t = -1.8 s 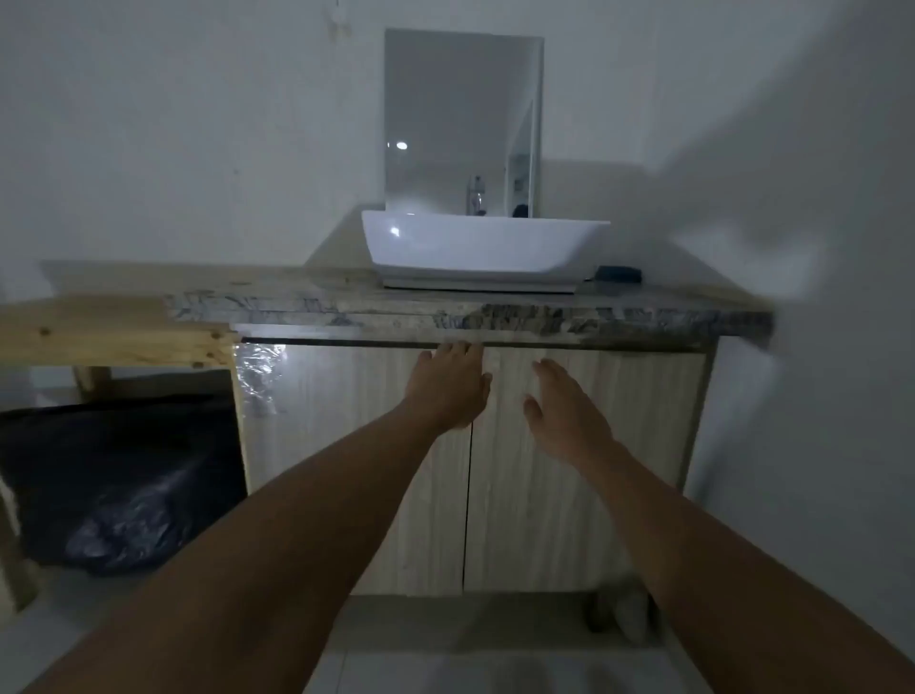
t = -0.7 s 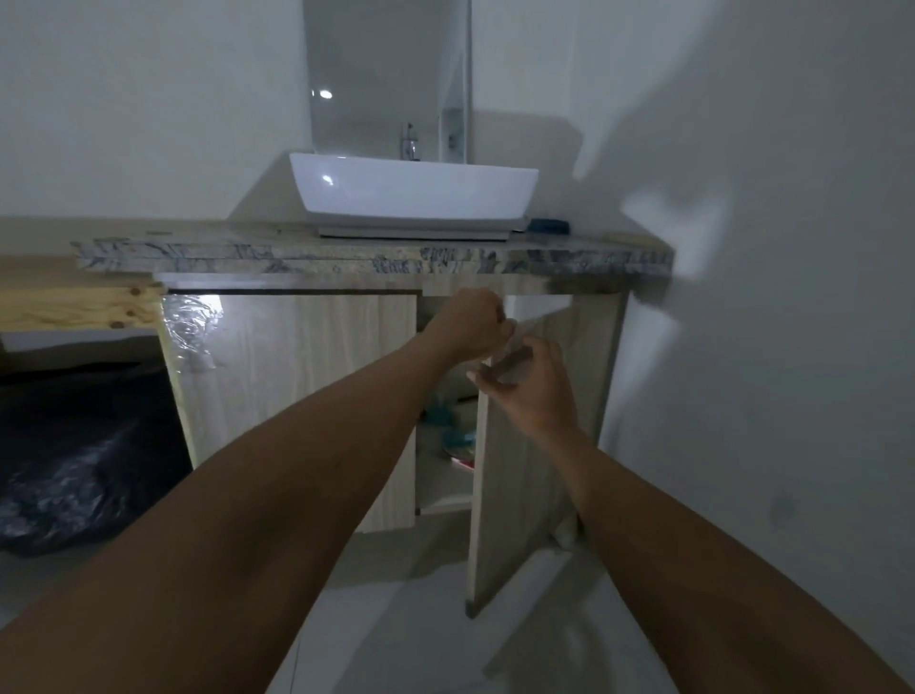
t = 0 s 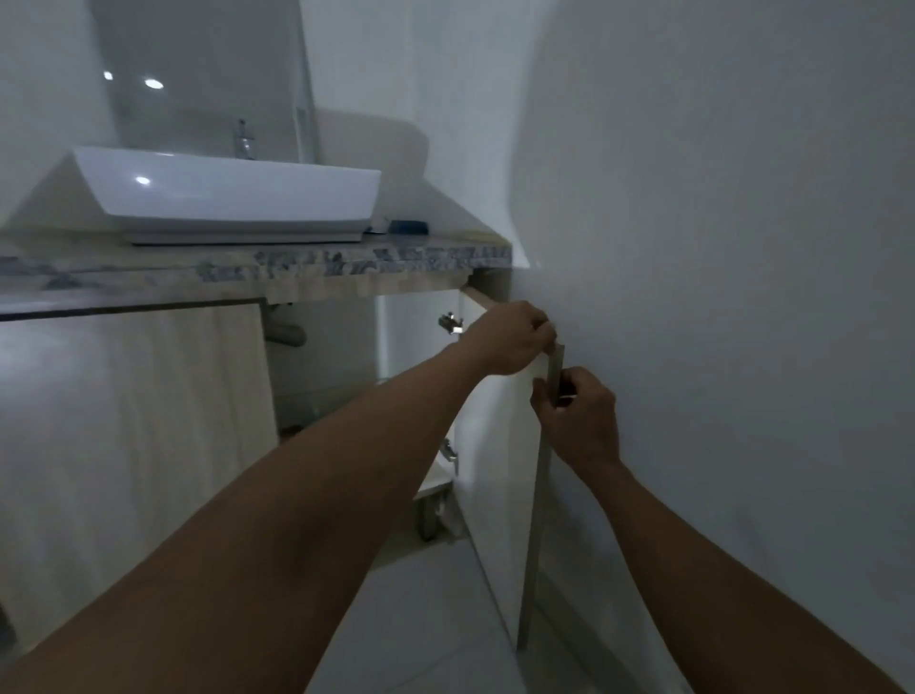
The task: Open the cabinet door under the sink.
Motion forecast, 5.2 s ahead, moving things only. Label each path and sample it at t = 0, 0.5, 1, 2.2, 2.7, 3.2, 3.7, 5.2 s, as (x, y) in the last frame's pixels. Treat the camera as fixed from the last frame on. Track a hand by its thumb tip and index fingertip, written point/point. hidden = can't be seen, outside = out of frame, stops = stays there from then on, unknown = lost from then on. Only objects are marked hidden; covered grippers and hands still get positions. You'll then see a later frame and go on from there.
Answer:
right wooden cabinet door: (500, 458) (548, 437) (542, 438) (522, 410) stops
left wooden cabinet door: (129, 444) (129, 444) (129, 444) (153, 445) (151, 452) (61, 557) outside outside
left hand: (549, 322)/(543, 342) (589, 341)/(608, 314) (576, 353)/(594, 313) (189, 343)/(171, 309) (196, 328)/(179, 316) (99, 363)/(61, 365) outside (170, 471)/(151, 442)
right hand: (535, 386)/(547, 392) (615, 367)/(638, 342) (622, 370)/(635, 345) (234, 346)/(249, 323) (253, 316)/(249, 344) (136, 405)/(136, 419) outside (268, 439)/(264, 411)

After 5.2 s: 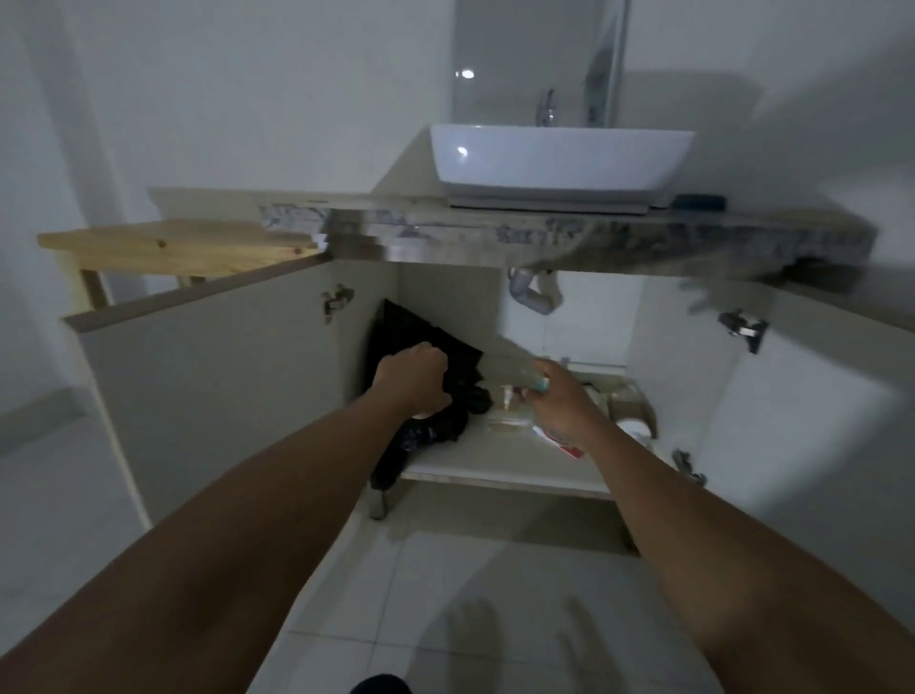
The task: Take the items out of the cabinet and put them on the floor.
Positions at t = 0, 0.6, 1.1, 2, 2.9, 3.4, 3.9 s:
large brown bottle with white pump: (629, 412) (629, 412) (626, 409) (637, 408) (670, 587) (670, 599) (654, 601)
left hand: (450, 394)/(440, 367) (577, 449)/(568, 432) (617, 424)/(606, 418) (631, 390)/(627, 394) (653, 565)/(658, 574) unknown
right hand: (524, 393)/(524, 366) (619, 445)/(627, 432) (639, 418)/(645, 420) (659, 395)/(656, 389) (691, 577)/(679, 565) (690, 584)/(684, 584) (666, 482)/(658, 488)

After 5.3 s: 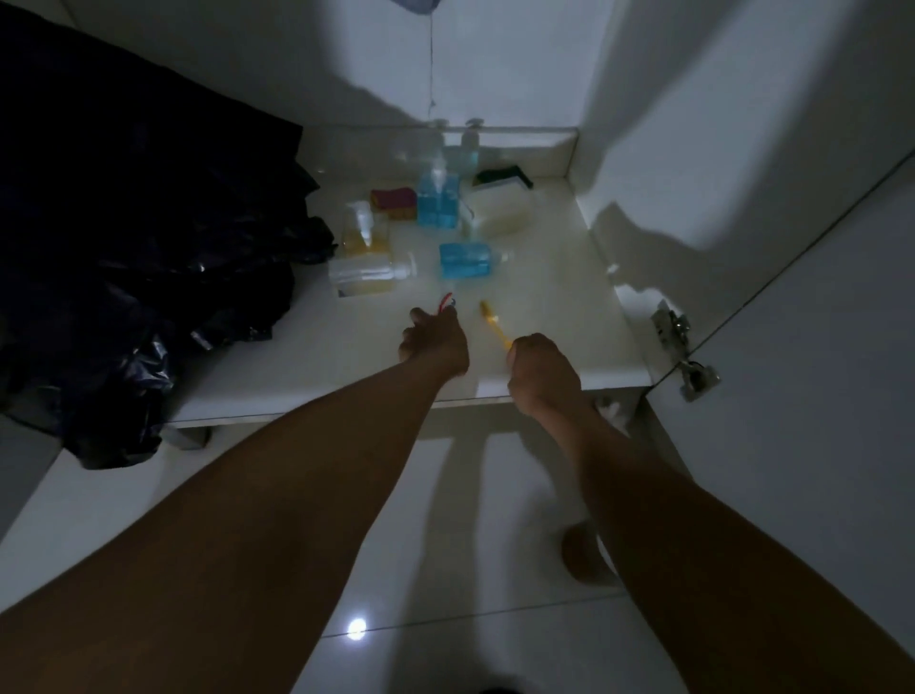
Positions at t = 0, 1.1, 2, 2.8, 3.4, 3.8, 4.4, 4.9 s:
red and white toothpaste tube: (445, 306) (481, 541) stops
yellow toothbrush: (497, 329) (511, 527) (515, 534) stops
small blue soap bottle: (467, 259) (467, 259) (467, 259) (467, 259) (448, 280) (446, 298) (506, 437) (576, 614)
small clear pump bottle: (369, 272) (369, 272) (369, 272) (380, 272) (380, 293) (379, 324) (448, 399) (547, 556)
left hand: (448, 345)/(444, 321) (496, 565)/(479, 555) (475, 405)/(460, 395) (383, 286)/(382, 247) (379, 299)/(381, 266) (366, 323)/(375, 294) (455, 417)/(444, 376) (549, 579)/(537, 543)
right hand: (523, 364)/(517, 363) (515, 575)/(514, 553) (519, 402)/(509, 383) (476, 287)/(486, 264) (441, 265)/(466, 265) (427, 301)/(477, 264) (494, 452)/(523, 403) (574, 640)/(593, 591)

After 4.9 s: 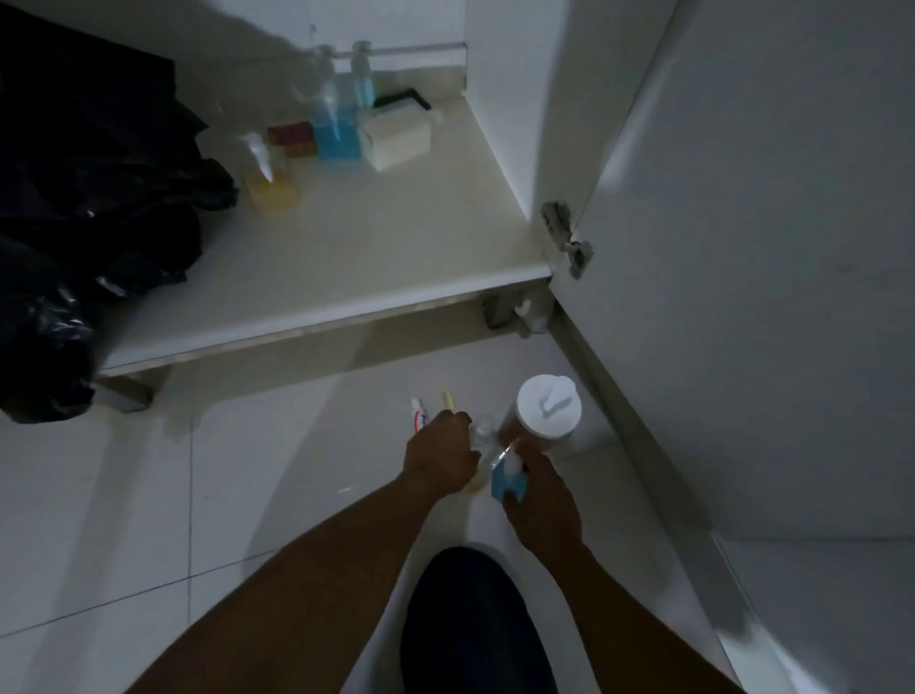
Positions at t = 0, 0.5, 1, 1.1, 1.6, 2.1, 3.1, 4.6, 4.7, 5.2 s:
small blue soap bottle: (508, 477) (547, 480) (549, 472) (543, 484) stops
small clear pump bottle: (479, 436) (514, 474) (506, 463) (510, 470) stops
cream square pump bottle: (395, 136) (395, 136) (395, 136) (395, 136) (395, 136) (395, 136) (390, 137) (448, 356) (461, 352) (487, 365)
left hand: (477, 449)/(467, 425) (511, 478)/(509, 453) (490, 471)/(490, 434) (476, 461)/(481, 422) (407, 323)/(395, 274) (347, 253)/(329, 219) (385, 182)/(341, 135) (418, 369)/(430, 345) (436, 359)/(449, 338) (463, 377)/(464, 367)
right hand: (503, 492)/(517, 453) (546, 494)/(555, 478) (536, 471)/(567, 440) (547, 461)/(573, 430) (489, 303)/(501, 281) (383, 229)/(401, 211) (386, 193)/(428, 100) (439, 370)/(460, 319) (457, 364)/(470, 319) (504, 355)/(492, 334)

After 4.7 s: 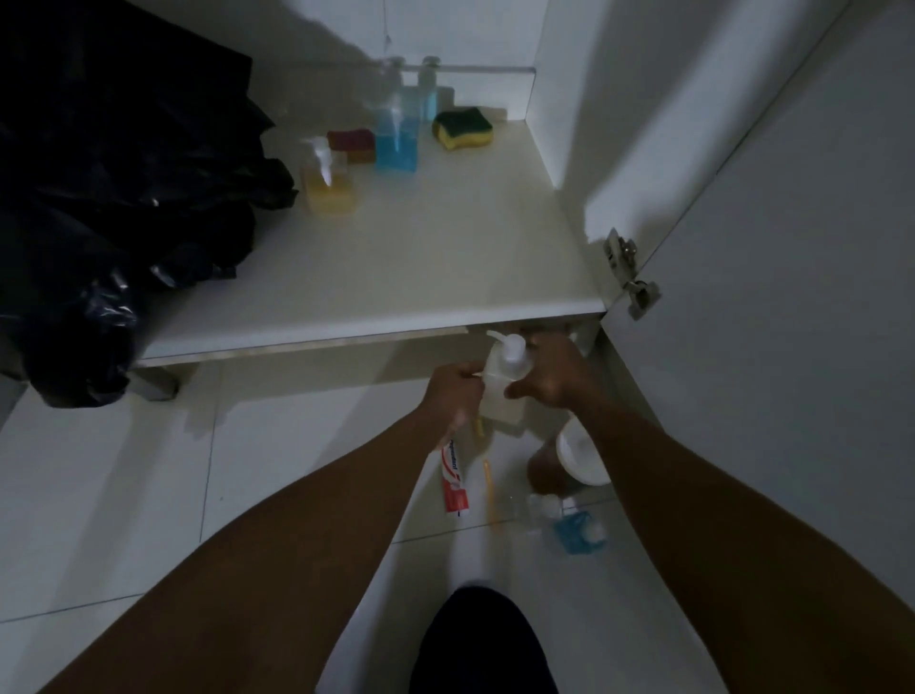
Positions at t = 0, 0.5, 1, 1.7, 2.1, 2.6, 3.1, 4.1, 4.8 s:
cream square pump bottle: (505, 382) (526, 396) stops
yellow soap pump bottle: (327, 182) (327, 182) (327, 182) (327, 182) (327, 182) (334, 181) (339, 185) (351, 314) (368, 437)
blue square soap pump bottle: (396, 142) (396, 142) (396, 142) (396, 142) (396, 142) (388, 142) (387, 147) (420, 347) (419, 435)
left hand: (482, 389)/(497, 368) (502, 408)/(503, 396) (499, 398)/(496, 388) (374, 246)/(346, 229) (356, 206)/(326, 190) (349, 163)/(289, 139) (355, 166)/(315, 139) (370, 342)/(312, 273) (379, 458)/(339, 415)
right hand: (503, 396)/(520, 349) (549, 390)/(536, 366) (548, 375)/(541, 360) (454, 237)/(445, 216) (404, 224)/(422, 194) (382, 151)/(411, 90) (386, 156)/(408, 100) (407, 377)/(443, 300) (408, 457)/(435, 408)

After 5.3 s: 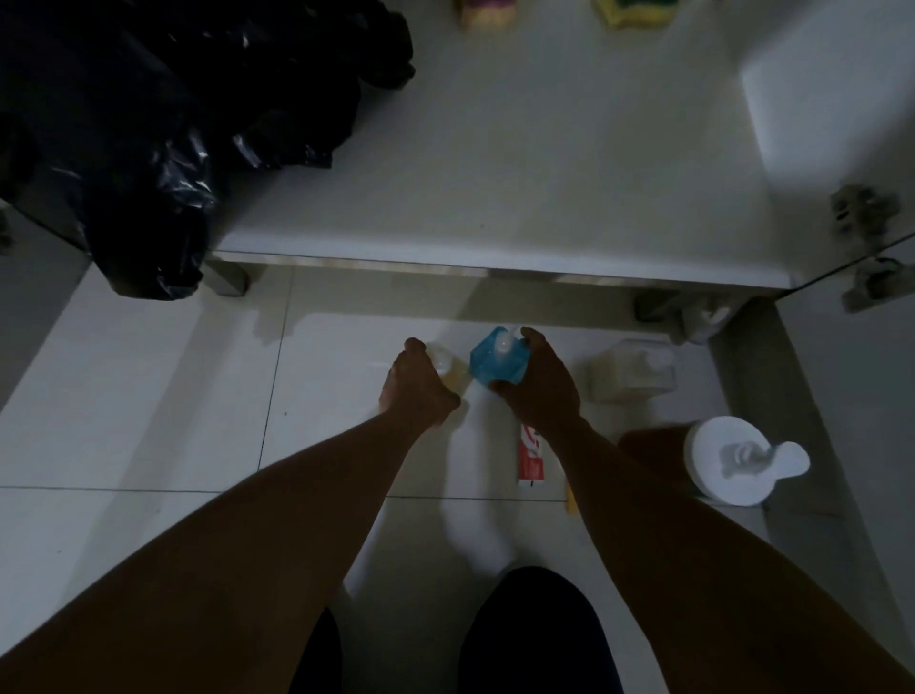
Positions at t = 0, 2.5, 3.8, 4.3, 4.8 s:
yellow soap pump bottle: (450, 372) (426, 391) stops
pink and yellow sponge: (488, 13) (505, 8) (491, 40) (500, 35) (500, 131)
green and yellow sponge: (636, 10) outside (614, 105) (615, 104) (616, 136)
left hand: (465, 401)/(423, 350) (524, 90)/outside (503, 59)/outside (525, 53)/(499, 30) (501, 149)/(493, 117)
right hand: (484, 381)/(524, 333) (585, 55)/(607, 22) (574, 175)/(606, 135) (575, 180)/(605, 139) (560, 215)/(610, 153)

